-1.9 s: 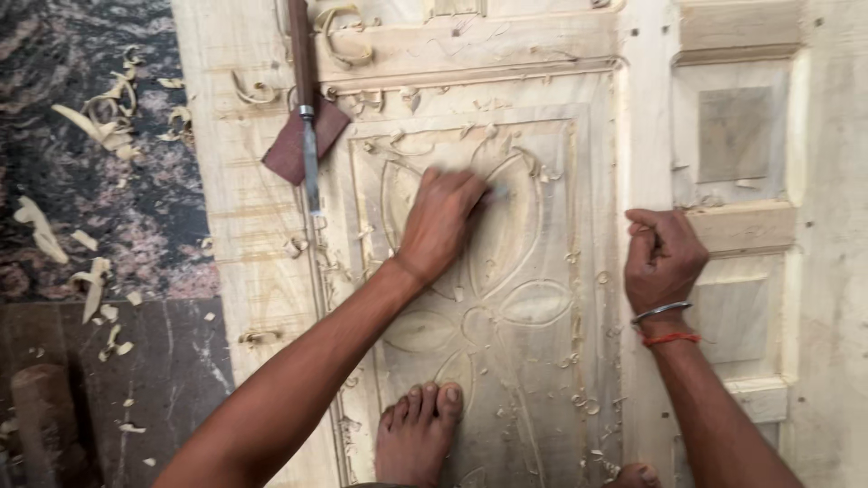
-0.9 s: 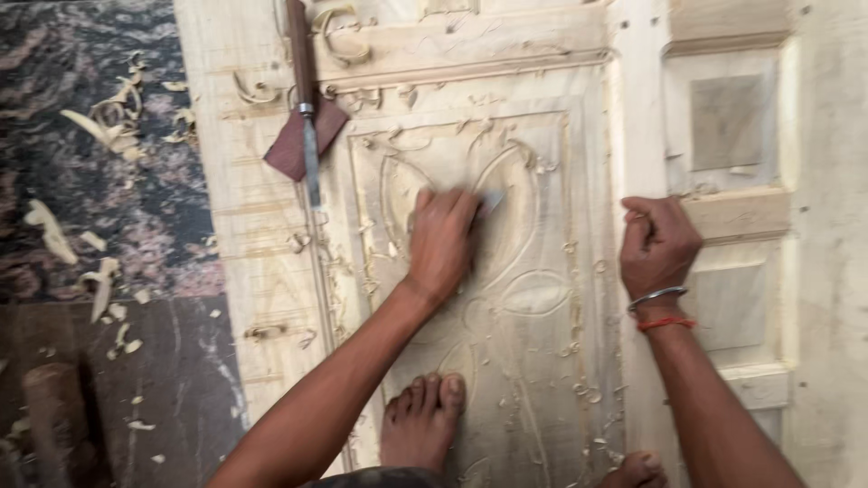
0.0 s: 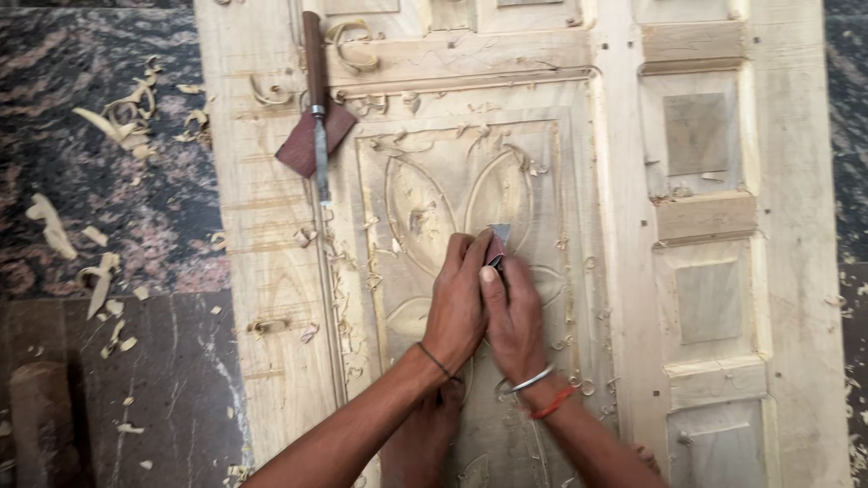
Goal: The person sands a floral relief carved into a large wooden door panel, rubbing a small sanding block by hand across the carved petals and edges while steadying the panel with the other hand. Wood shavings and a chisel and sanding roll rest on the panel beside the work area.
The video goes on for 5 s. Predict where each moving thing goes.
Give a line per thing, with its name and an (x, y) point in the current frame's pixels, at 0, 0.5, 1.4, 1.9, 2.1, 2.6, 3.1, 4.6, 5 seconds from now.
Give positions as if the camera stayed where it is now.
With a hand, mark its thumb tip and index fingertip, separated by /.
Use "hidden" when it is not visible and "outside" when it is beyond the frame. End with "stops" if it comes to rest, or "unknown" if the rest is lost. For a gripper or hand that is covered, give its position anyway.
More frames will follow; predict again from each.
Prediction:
small folded maroon and grey sandpaper: (496, 244) (555, 227) (540, 233) (535, 200) (544, 220) (549, 183) (549, 190) (547, 188) (542, 164)
left hand: (487, 273)/(487, 228) (507, 254)/(519, 230) (496, 180)/(501, 155) stops
right hand: (500, 262)/(495, 259) (552, 237)/(556, 246) (532, 235)/(536, 213) (540, 221)/(540, 198) (542, 218)/(537, 192) (542, 200)/(546, 189) (539, 192)/(548, 197) (534, 184)/(538, 183) (535, 179)/(545, 181)

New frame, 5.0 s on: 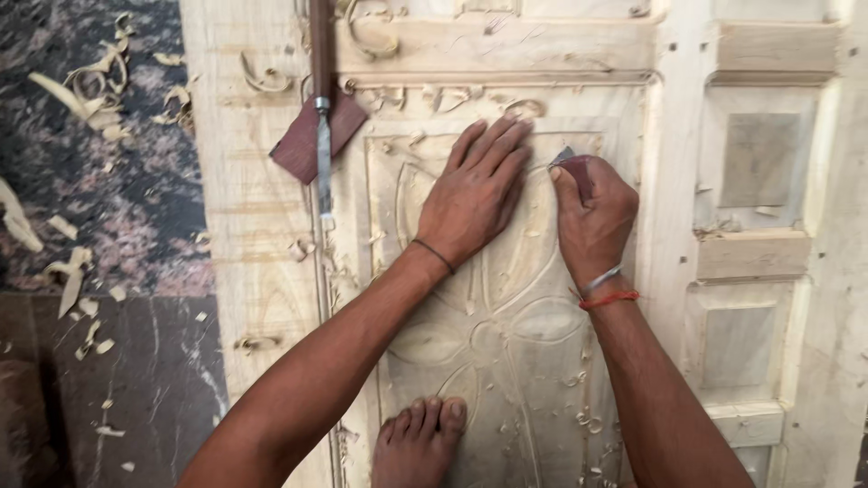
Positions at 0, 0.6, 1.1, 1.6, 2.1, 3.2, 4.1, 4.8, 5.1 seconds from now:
small folded maroon and grey sandpaper: (571, 167) (565, 169) (570, 178) (572, 181) (567, 174) (569, 229) (573, 216) (572, 225) (579, 224)
left hand: (519, 179)/(525, 150) (520, 179)/(525, 147) (523, 177)/(526, 147) (520, 177)/(525, 147) (517, 179)/(525, 143) (517, 167)/(518, 131) stops
right hand: (561, 182)/(571, 185) (560, 177)/(567, 174) (560, 177)/(565, 173) (557, 178)/(564, 172) (556, 178)/(564, 175) (559, 207)/(565, 213) (563, 220)/(563, 226) (559, 226)/(567, 221) (572, 228)/(583, 211)

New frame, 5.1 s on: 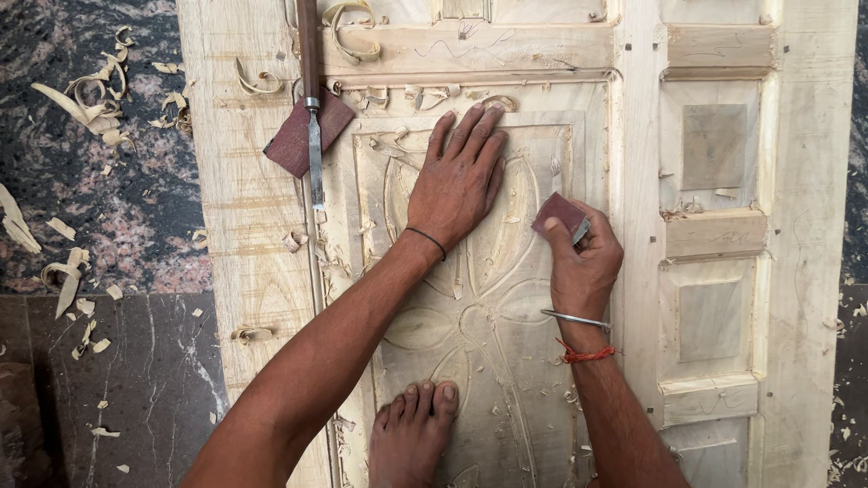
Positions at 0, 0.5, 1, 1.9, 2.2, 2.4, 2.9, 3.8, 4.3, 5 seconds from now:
small folded maroon and grey sandpaper: (559, 218) (548, 233) (498, 234) (494, 271) (484, 268) (524, 263) (517, 242) (483, 257) (522, 238) (531, 234)
grey sandpaper scrap with printed back: hidden hidden hidden hidden hidden (428, 229) (396, 223) (333, 211) stops
left hand: (503, 164)/(500, 133) (503, 157)/(497, 130) (488, 223)/(508, 220) (491, 237)/(491, 248) (465, 226)/(479, 246) (396, 172)/(428, 206) (367, 204)/(359, 185) (473, 266)/(480, 257) (478, 248)/(481, 244) (469, 185)/(466, 179)
right hand: (552, 221)/(562, 206) (540, 231)/(549, 226) (498, 262)/(510, 233) (501, 252)/(496, 258) (501, 247)/(490, 253) (562, 233)/(554, 232) (520, 247)/(531, 222) (484, 263)/(488, 246) (521, 253)/(522, 244) (532, 238)/(535, 228)

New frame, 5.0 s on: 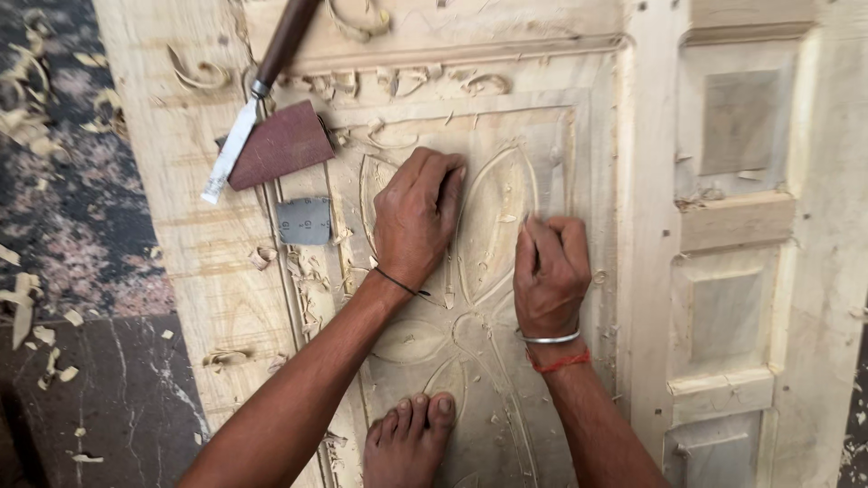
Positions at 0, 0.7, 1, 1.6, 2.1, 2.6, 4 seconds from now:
small folded maroon and grey sandpaper: (530, 221) (534, 202) (533, 205) (534, 203) (542, 215) (546, 196) (544, 221)
left hand: (461, 172)/(456, 166) (460, 179)/(458, 173) (461, 176)/(457, 169) (469, 165)/(465, 158) (474, 161)/(469, 156) stops
right hand: (532, 226)/(535, 215) (529, 213)/(531, 210) (530, 217)/(533, 212) (532, 210)/(532, 200) (541, 210)/(539, 196) (547, 213)/(546, 205) (540, 208)/(544, 214)

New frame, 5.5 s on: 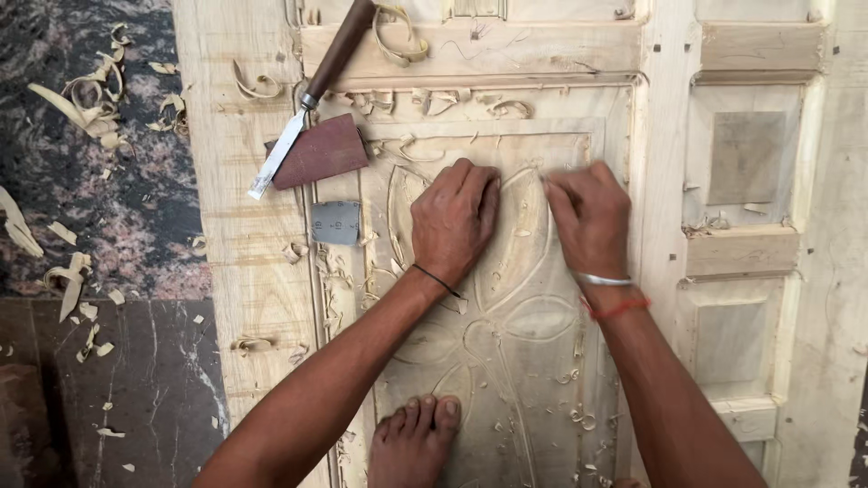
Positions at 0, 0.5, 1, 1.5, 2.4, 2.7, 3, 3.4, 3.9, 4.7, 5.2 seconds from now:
small folded maroon and grey sandpaper: (551, 178) (545, 175) (555, 199) (556, 193) (517, 283) (539, 248) (538, 219) (535, 254) (548, 205) (542, 237) (544, 195)
right hand: (549, 193)/(550, 186) (549, 194)/(548, 189) (549, 194)/(549, 189) (555, 206)/(557, 207) (524, 259)/(532, 280) (539, 226)/(551, 242) (539, 228)/(550, 246) (532, 232)/(552, 251) (549, 210)/(560, 230) (539, 221)/(556, 241) (543, 195)/(560, 213)

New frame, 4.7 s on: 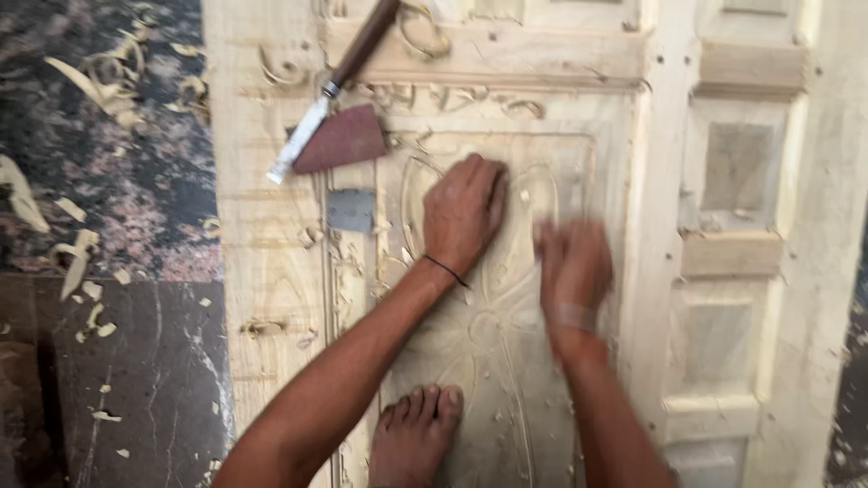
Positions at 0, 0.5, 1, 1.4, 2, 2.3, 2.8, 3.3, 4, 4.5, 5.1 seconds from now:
small folded maroon and grey sandpaper: (541, 237) (544, 197) (523, 246) (520, 246) (513, 263) (518, 258) (539, 223) (554, 208) (534, 224) (513, 265) (526, 247)
right hand: (539, 221)/(554, 241) (542, 196)/(559, 214) (531, 228)/(540, 251) (535, 220)/(543, 230) (526, 231)/(535, 253) (523, 231)/(534, 254) (537, 230)/(541, 220) (556, 240)/(549, 213) (535, 255)/(527, 240) (535, 280)/(515, 265) (539, 275)/(516, 256)

